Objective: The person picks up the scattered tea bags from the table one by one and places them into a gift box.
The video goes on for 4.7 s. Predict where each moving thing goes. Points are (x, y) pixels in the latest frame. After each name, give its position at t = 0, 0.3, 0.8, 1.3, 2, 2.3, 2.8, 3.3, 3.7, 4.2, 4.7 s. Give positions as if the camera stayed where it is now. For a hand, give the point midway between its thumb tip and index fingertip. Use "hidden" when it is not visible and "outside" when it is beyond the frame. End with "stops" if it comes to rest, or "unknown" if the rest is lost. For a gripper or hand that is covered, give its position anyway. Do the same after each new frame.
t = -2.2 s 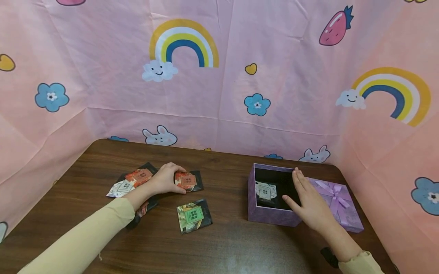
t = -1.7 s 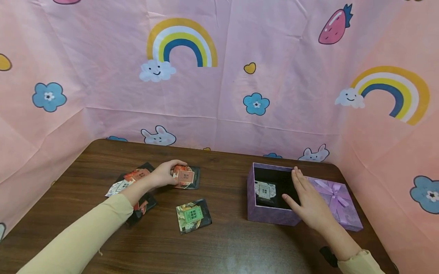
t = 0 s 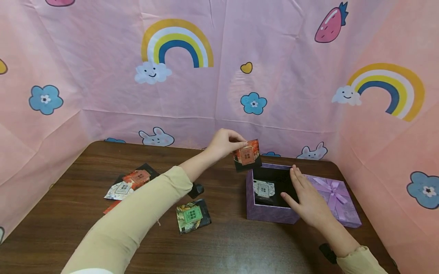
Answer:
red and black tea bag: (247, 155) (262, 162) (269, 181) (267, 188) (266, 190) (265, 189) stops
left hand: (240, 144) (254, 150) (262, 171) (263, 179) (261, 177) (261, 174) (257, 173) (231, 168) (206, 172) (187, 188) (181, 208)

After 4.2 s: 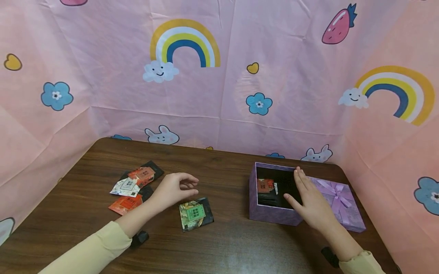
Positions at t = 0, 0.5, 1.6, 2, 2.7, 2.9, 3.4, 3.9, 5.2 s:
green and black tea bag: (196, 214) (196, 214) (196, 213) (195, 214) (195, 208) (195, 205) (200, 195) (221, 181) (275, 171)
left hand: (191, 186) (184, 206) (186, 213) (188, 215) (187, 200) (187, 195) (194, 180) (220, 166) (279, 158)

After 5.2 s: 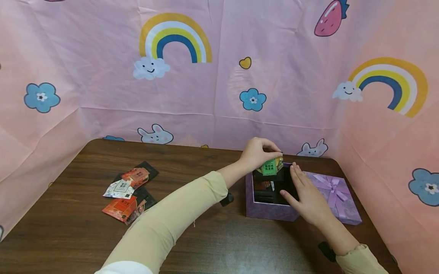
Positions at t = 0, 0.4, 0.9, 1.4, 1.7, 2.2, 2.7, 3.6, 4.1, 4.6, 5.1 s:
green and black tea bag: (270, 167) (269, 176) (265, 184) stops
left hand: (274, 154) (274, 164) (270, 174) (268, 172) (266, 170) (260, 164) (230, 151) (167, 143) (144, 151) (132, 163) (128, 169)

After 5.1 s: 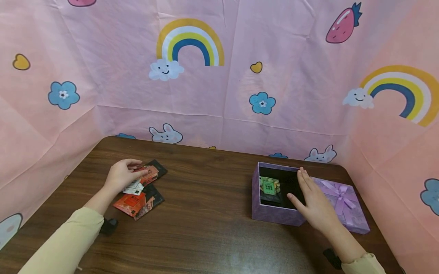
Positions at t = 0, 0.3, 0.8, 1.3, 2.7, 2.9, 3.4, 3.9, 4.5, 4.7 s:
red and black tea bag: (150, 173) (149, 172) (150, 172) (150, 170) (167, 154) (179, 152) (221, 151) (260, 156) (276, 169) (275, 177)
left hand: (138, 166) (139, 168) (142, 172) (143, 168) (156, 142) (169, 139) (214, 137) (257, 142) (277, 158) (279, 167)

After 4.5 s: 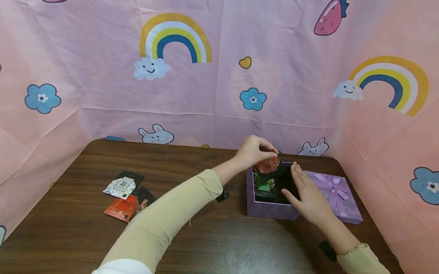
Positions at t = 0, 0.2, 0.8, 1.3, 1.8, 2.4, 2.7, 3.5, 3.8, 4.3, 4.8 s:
red and black tea bag: (269, 166) (269, 174) (267, 186) (265, 188) (265, 189) stops
left hand: (270, 154) (272, 163) (274, 178) (271, 180) (269, 179) (266, 174) (261, 170) (212, 152) (185, 150) (145, 153) (120, 165)

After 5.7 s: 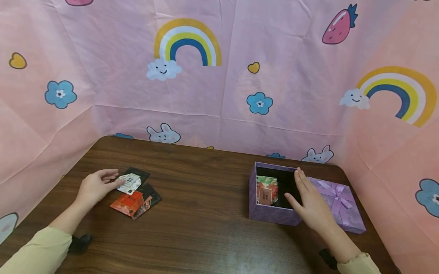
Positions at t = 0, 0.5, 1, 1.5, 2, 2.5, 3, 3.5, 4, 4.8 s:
white and black tea bag: (132, 181) (129, 181) (129, 180) (128, 179) (131, 175) (146, 163) (167, 156) (205, 157) (235, 157) (271, 172)
left hand: (116, 176) (121, 180) (120, 180) (120, 179) (121, 169) (134, 154) (158, 145) (198, 142) (232, 142) (270, 158)

